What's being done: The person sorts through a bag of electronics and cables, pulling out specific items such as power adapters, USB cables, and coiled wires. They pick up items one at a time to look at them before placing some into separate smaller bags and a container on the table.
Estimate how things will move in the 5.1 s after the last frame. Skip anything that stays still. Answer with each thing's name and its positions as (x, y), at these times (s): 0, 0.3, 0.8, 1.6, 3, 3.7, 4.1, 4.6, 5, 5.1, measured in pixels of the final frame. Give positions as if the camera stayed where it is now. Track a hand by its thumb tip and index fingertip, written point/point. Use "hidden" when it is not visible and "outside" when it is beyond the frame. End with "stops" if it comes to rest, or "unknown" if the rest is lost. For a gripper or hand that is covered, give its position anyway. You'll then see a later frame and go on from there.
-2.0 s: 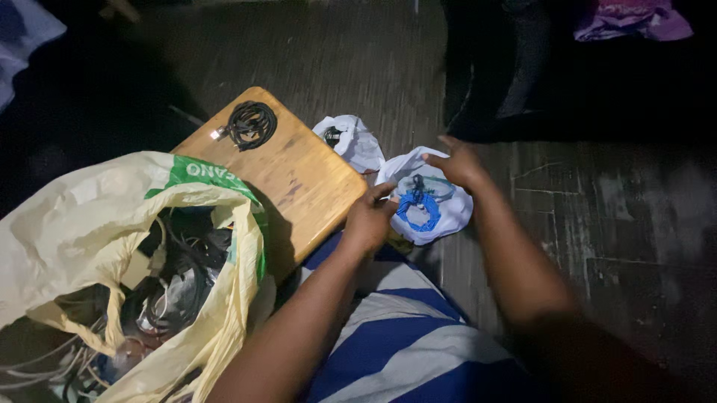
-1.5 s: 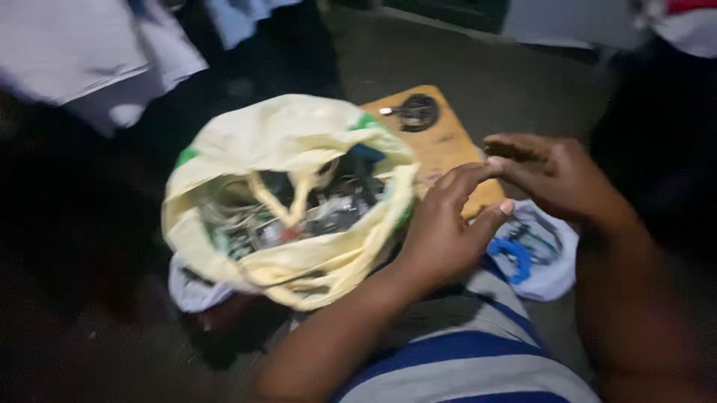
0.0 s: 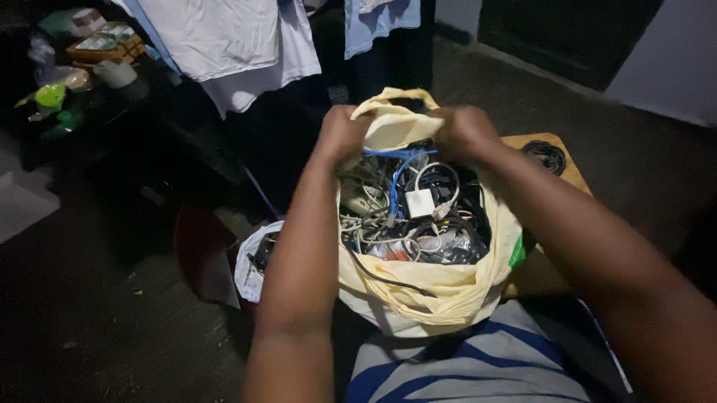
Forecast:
white square adapter with short cord: (420, 203) (420, 203) (420, 203) (429, 201) (459, 209) (479, 216) (533, 213) (707, 247) (661, 312) hidden
left hand: (375, 112)/(374, 115) (352, 143)/(341, 153) (384, 171)/(347, 140) (431, 219)/(423, 218) (444, 206)/(443, 178) (441, 204)/(466, 194) (502, 209)/(530, 206) (669, 281)/(649, 266) (640, 312)/(634, 302) (635, 311)/(629, 302)
right hand: (438, 146)/(426, 109) (467, 121)/(460, 119) (477, 172)/(474, 155) (493, 218)/(491, 195) (485, 206)/(478, 189) (496, 238)/(483, 197) (551, 232)/(539, 188) outside/(713, 245) (667, 315)/(662, 325) (652, 317)/(653, 333)

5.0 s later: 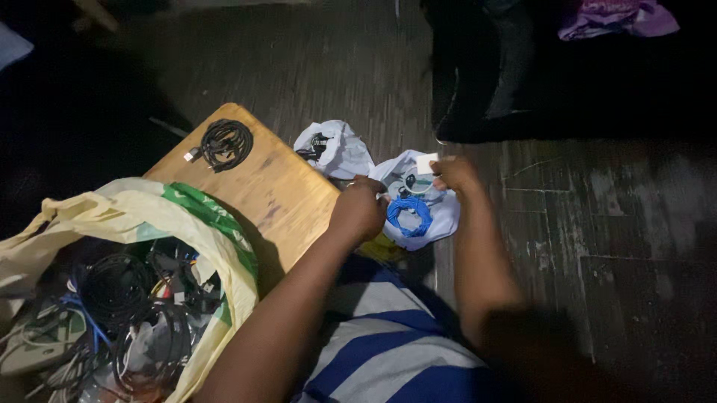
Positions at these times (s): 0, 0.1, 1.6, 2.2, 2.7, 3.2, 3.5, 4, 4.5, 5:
short white cable: hidden hidden hidden hidden (161, 260) (147, 267) (42, 297) (127, 286) (169, 280) (181, 287)
black USB cable: hidden hidden (51, 328) (10, 221) (15, 298) (43, 287) (48, 281) hidden hidden hidden
left hand: (387, 199)/(383, 192) (384, 201)/(381, 194) (46, 376)/(21, 363) (99, 314)/(97, 297) (110, 310)/(89, 309) (63, 332)/(71, 322) outside outside/(36, 370) (76, 357)/(115, 344) (120, 351)/(149, 348)
right hand: (429, 165)/(433, 173) (426, 171)/(435, 180) (95, 318)/(86, 311) (85, 231)/(85, 218) (79, 288)/(70, 273) (91, 270)/(84, 261) (88, 251)/(81, 242) (90, 328)/(75, 313) (70, 328)/(63, 313) (55, 342)/(40, 327)

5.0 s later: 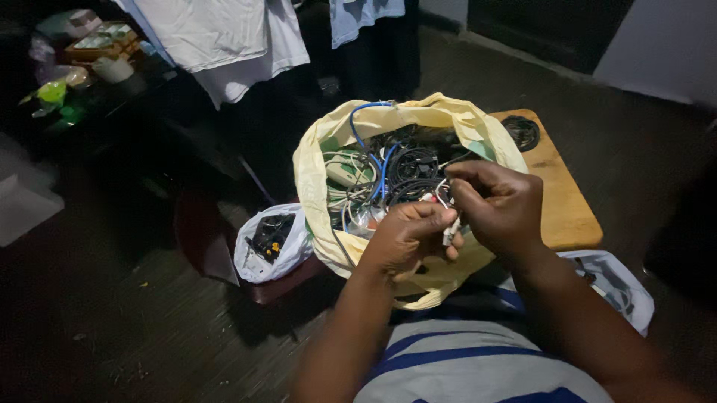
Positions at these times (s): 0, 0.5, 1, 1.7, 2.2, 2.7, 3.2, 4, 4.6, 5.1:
short white cable: (447, 208) (381, 233) (353, 242) (262, 225) (263, 218) (278, 223) stops
black USB cable: hidden hidden hidden hidden hidden hidden hidden hidden (408, 193) (392, 199)
left hand: (448, 212)/(455, 224) (369, 239)/(381, 249) (337, 246)/(351, 251) (249, 237)/(262, 232) (261, 230)/(267, 219) (256, 220)/(257, 229) (274, 190)/(278, 189) (414, 241)/(405, 219) (366, 179)/(379, 193) (349, 184)/(361, 192)
right hand: (454, 178)/(449, 165) (377, 212)/(369, 200) (344, 220)/(336, 210) (264, 211)/(264, 201) (260, 200)/(266, 201) (261, 202)/(262, 181) (308, 179)/(306, 160) (448, 229)/(433, 211) (459, 175)/(456, 168) (450, 179)/(444, 166)

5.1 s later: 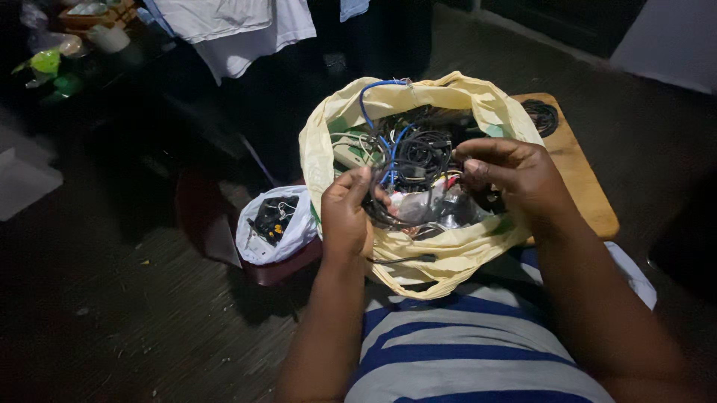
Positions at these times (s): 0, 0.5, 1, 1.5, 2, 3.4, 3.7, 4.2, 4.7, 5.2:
black USB cable: (409, 186) (401, 186) (413, 203) (420, 207) (422, 219) (446, 227) (441, 229) (418, 202) (416, 202) (451, 158)
left hand: (365, 171)/(377, 179) (354, 176)/(365, 187) (353, 180)/(368, 190) (357, 183)/(369, 193) (362, 188)/(373, 195) (432, 205)/(439, 211) (427, 211)/(434, 214) (382, 187)/(389, 165) (378, 182)/(388, 168) (410, 181)/(400, 153)
right hand: (470, 165)/(463, 152) (458, 186)/(456, 184) (475, 173)/(462, 161) (485, 176)/(479, 154) (491, 189)/(476, 178) (458, 229)/(463, 177) (452, 233)/(456, 185) (487, 167)/(500, 131) (430, 224)/(423, 208) (496, 163)/(487, 173)

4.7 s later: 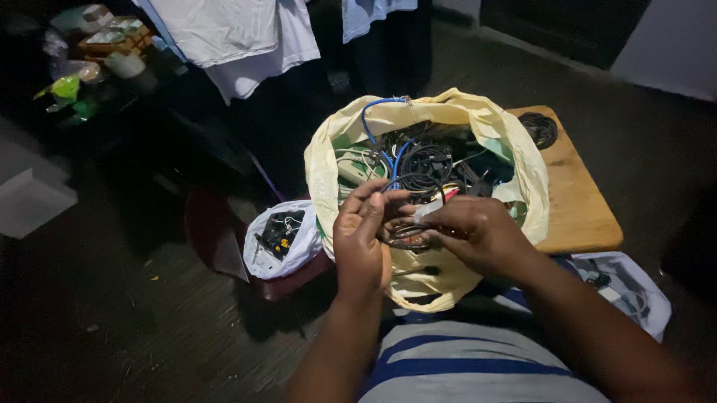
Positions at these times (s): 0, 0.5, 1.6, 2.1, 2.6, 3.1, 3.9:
black USB cable: (412, 215) (444, 172) (430, 192) (427, 202) (430, 201) (434, 206) (386, 204)
left hand: (375, 197)/(384, 183) (405, 194)/(395, 168) (398, 196)/(404, 211) (405, 210)/(428, 188) (425, 225)/(436, 195) (455, 231)/(457, 204) (372, 198)/(386, 188)
right hand: (427, 235)/(420, 220) (487, 175)/(479, 185) (454, 213)/(448, 188) (440, 216)/(432, 191) (449, 202)/(431, 185) (456, 200)/(429, 182) (428, 240)/(419, 226)

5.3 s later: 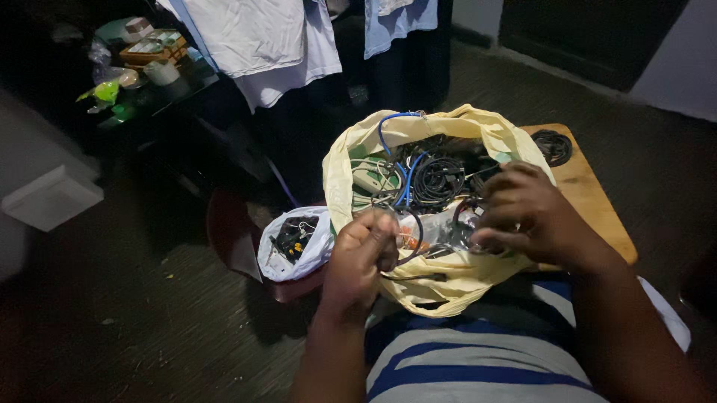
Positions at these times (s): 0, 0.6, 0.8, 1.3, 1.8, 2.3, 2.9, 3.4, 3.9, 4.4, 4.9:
black USB cable: (403, 235) (407, 222) (406, 217) (407, 223) (407, 224) (443, 231) (407, 229) (409, 232) (417, 236) (427, 241) (425, 241)
left hand: (384, 217)/(396, 232) (412, 214)/(425, 219) (408, 216)/(422, 216) (397, 215)/(415, 209) (368, 209)/(381, 222) (446, 239)/(459, 238) (399, 215)/(415, 213) (371, 210)/(379, 241) (396, 222)/(395, 233) (403, 219)/(394, 248) (407, 220)/(401, 230)
right hand: (473, 248)/(481, 233) (443, 232)/(438, 218) (439, 260)/(423, 222) (435, 263)/(409, 224) (461, 262)/(450, 252) (466, 218)/(502, 214) (440, 273)/(419, 259) (467, 263)/(442, 247) (464, 218)/(465, 207) (451, 230)/(443, 225) (444, 264)/(427, 244)

